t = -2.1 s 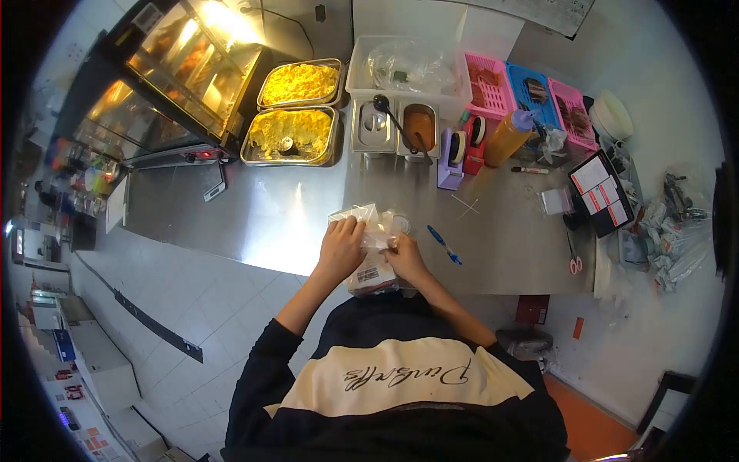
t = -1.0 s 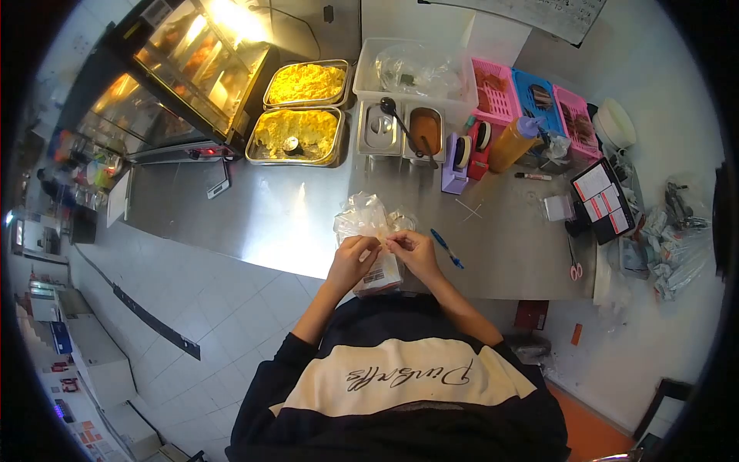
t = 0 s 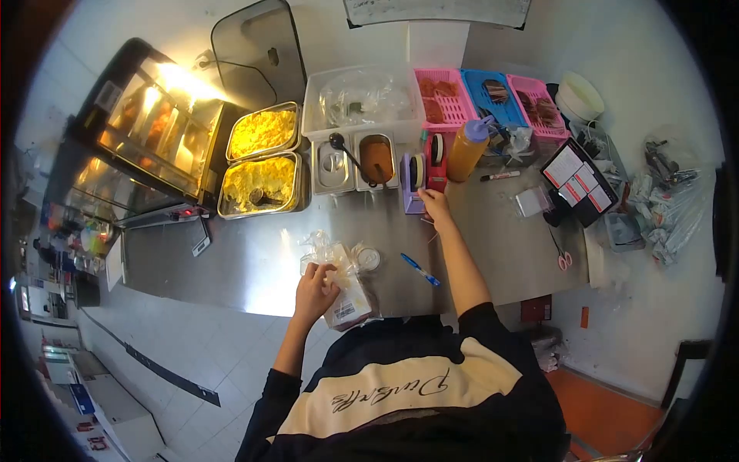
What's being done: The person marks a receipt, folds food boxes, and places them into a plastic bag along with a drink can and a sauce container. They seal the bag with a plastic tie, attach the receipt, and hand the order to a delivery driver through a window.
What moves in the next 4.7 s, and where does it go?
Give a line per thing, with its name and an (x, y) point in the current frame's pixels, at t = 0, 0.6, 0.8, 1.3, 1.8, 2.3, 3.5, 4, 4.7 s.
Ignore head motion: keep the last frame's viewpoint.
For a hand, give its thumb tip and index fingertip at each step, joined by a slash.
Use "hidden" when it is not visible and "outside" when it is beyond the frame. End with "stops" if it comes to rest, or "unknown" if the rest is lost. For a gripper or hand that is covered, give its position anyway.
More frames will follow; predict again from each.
clear plastic bag with food boxes: (344, 285) (342, 286) (344, 287) (346, 284) (359, 269) (362, 264) (382, 258) (381, 260) (369, 277)
piece of clear tape: hidden hidden (437, 182) (428, 212) (431, 224) (481, 263) hidden hidden hidden
left hand: (335, 284)/(334, 270) (330, 288)/(322, 279) (333, 292)/(327, 283) (332, 277)/(330, 279) (361, 285)/(346, 270) (389, 277)/(375, 257) (401, 265)/(384, 251) (401, 268)/(381, 254) (438, 356)/(452, 351)
right hand: (419, 191)/(417, 193) (418, 215)/(415, 220) (424, 192)/(435, 184) (414, 213)/(428, 208) (420, 232)/(430, 226) (479, 262)/(490, 253) (540, 199)/(541, 197) (541, 202)/(543, 200) (490, 391)/(501, 392)

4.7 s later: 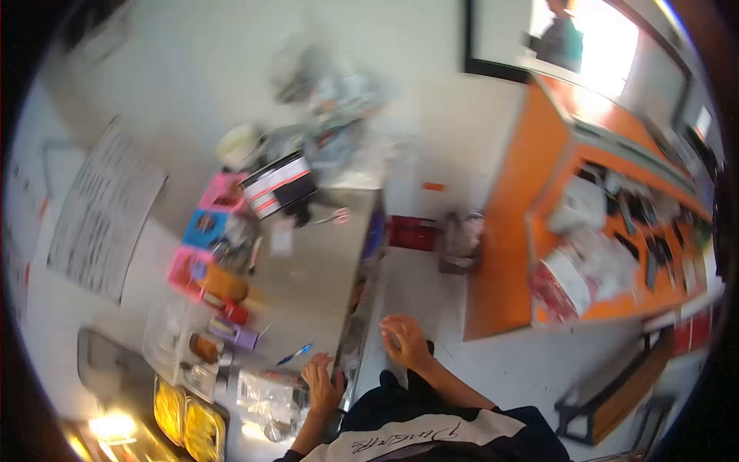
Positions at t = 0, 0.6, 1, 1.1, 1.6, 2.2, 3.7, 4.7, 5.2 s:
long white paper receipt: hidden hidden hidden hidden hidden hidden hidden (507, 371) (275, 380)
left hand: (340, 372)/(333, 361) (586, 298)/(587, 273) (586, 289)/(584, 265) (586, 289)/(583, 264) (585, 289)/(578, 270) (584, 249)/(580, 248) (589, 243)/(584, 242) (496, 367)/(488, 354) (230, 373)/(231, 370)
right hand: (386, 335)/(385, 326) (614, 355)/(621, 350) (626, 322)/(635, 315) (628, 305)/(638, 295) (600, 271)/(608, 250) (644, 238)/(651, 228) (578, 83)/(573, 57) (511, 376)/(501, 337) (312, 386)/(297, 359)

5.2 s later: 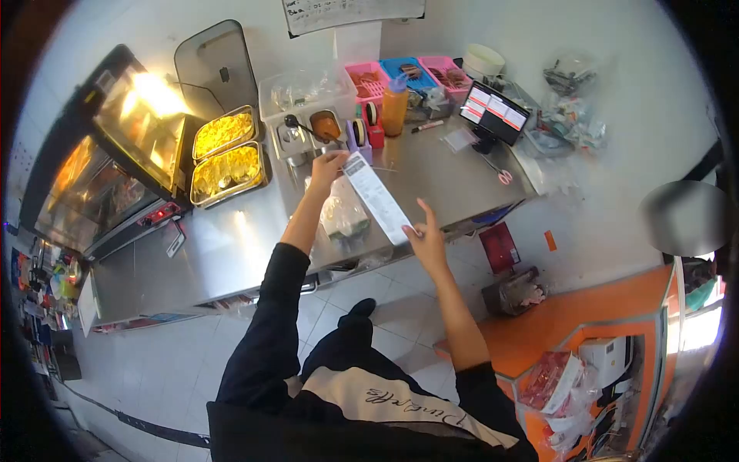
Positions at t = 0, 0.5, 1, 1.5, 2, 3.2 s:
clear plastic bag with food boxes: (343, 214) (343, 214) (338, 211) (334, 208) (454, 216) (687, 311)
long white paper receipt: (376, 198) (350, 206) (350, 206) (343, 198) (485, 213) (691, 310)
left hand: (345, 157)/(347, 157) (343, 184)/(334, 164) unknown
right hand: (403, 231)/(421, 203) (364, 222)/(381, 205) (361, 241)/(366, 246) (366, 240)/(380, 244) (466, 337)/(474, 329) (672, 333)/(674, 333)

